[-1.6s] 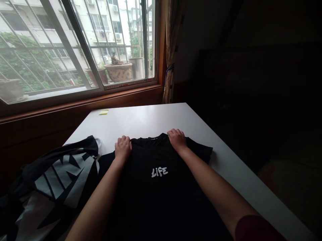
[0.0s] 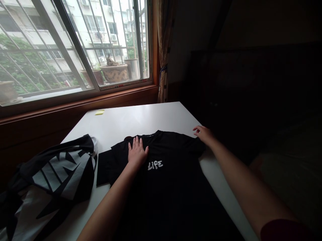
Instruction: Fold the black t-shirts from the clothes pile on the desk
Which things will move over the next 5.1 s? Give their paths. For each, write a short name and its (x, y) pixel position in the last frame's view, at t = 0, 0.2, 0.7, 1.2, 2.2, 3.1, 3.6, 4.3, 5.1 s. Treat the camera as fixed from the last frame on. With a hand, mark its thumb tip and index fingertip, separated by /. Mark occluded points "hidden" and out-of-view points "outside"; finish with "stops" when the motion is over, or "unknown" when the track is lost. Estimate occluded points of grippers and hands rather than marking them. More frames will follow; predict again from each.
black t-shirt with white LIFE print: (159, 192) (159, 192) (160, 191) (169, 193) (168, 196) (166, 193) stops
left hand: (147, 147)/(141, 139) (148, 146)/(141, 138) (147, 153)/(140, 145) (147, 153)/(140, 145) (105, 160)/(108, 149) (102, 166)/(111, 157) (128, 155)/(131, 150) (143, 146)/(141, 138) (142, 145)/(140, 138)
right hand: (195, 134)/(193, 131) (194, 130)/(191, 130) (165, 149)/(165, 142) (178, 149)/(176, 141) (174, 150)/(172, 142) (129, 156)/(129, 148) (165, 138)/(162, 137) (165, 141)/(163, 135) (193, 141)/(192, 135)

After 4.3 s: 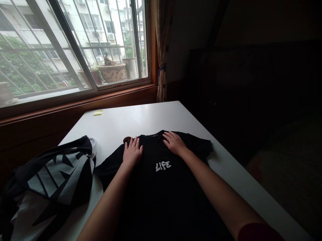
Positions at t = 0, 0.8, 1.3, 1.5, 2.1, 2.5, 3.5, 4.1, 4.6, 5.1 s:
left hand: (142, 146)/(140, 139) (141, 146)/(139, 138) (142, 145)/(142, 136) (163, 149)/(166, 141) (186, 157)/(184, 146) (181, 158)/(184, 147) (169, 145)/(172, 139) (186, 147)/(186, 137) unknown
right hand: (164, 141)/(163, 135) (193, 141)/(192, 135) (201, 142)/(207, 141) (200, 142)/(206, 139) (201, 132)/(201, 131) (196, 142)/(188, 140) (207, 164)/(200, 162) (203, 169)/(198, 166) (198, 170)/(192, 168) (204, 166)/(197, 162)

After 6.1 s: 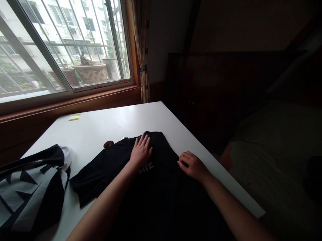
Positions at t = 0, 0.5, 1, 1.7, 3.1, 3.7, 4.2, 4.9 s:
black t-shirt with white LIFE print: (153, 195) (151, 196) (150, 191) (151, 191) (145, 193) (148, 193) (148, 192) (147, 190)
left hand: (152, 148)/(150, 138) (127, 151)/(124, 142) (128, 148)/(124, 139) (105, 149)/(101, 143) (106, 168)/(110, 159) (101, 191)/(106, 185) (99, 191)/(102, 186) (98, 190)/(103, 181)
right hand: (180, 161)/(180, 165) (147, 144)/(148, 136) (145, 140)/(148, 132) unknown

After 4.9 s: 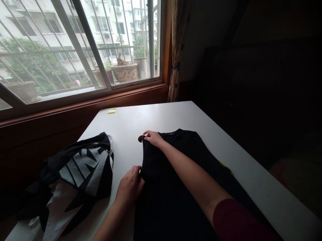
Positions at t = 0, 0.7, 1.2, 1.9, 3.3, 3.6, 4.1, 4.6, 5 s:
black t-shirt with white LIFE print: (185, 191) (185, 193) (185, 193) (185, 196) (176, 182) (171, 174) (172, 173) (174, 178) (179, 180)
left hand: (139, 178)/(143, 171) (139, 182)/(146, 169) (143, 183)/(148, 178) (143, 180)/(147, 173) (147, 150)/(142, 141) (139, 146)/(133, 139) unknown
right hand: (146, 138)/(143, 135) (144, 156)/(142, 148) (144, 148)/(142, 141) (180, 143)/(179, 135) unknown

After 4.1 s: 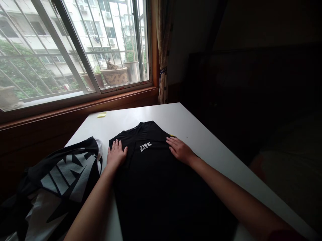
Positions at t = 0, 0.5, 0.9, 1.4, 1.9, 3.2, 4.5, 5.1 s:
black t-shirt with white LIFE print: (159, 173) (162, 177) (166, 178) (176, 180) (175, 180) (174, 180) (173, 179) (172, 176)
right hand: (170, 148)/(165, 141) (204, 180)/(197, 166) (204, 168)/(197, 156) (207, 157)/(198, 148) (214, 173)/(212, 160) (189, 139)/(185, 133) (193, 131)/(193, 126) (193, 128)/(194, 128)

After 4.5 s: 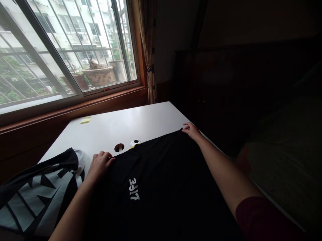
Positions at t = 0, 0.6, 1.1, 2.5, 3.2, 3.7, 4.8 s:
left hand: (114, 158)/(112, 159) (111, 157)/(110, 159) (121, 156)/(123, 148) (138, 162)/(135, 150) (138, 162)/(135, 151) unknown
right hand: (183, 130)/(183, 126) (183, 128)/(183, 127) (167, 134)/(164, 132) (171, 150)/(171, 141) (177, 143)/(175, 135) (167, 144)/(167, 135) (168, 144)/(165, 135)

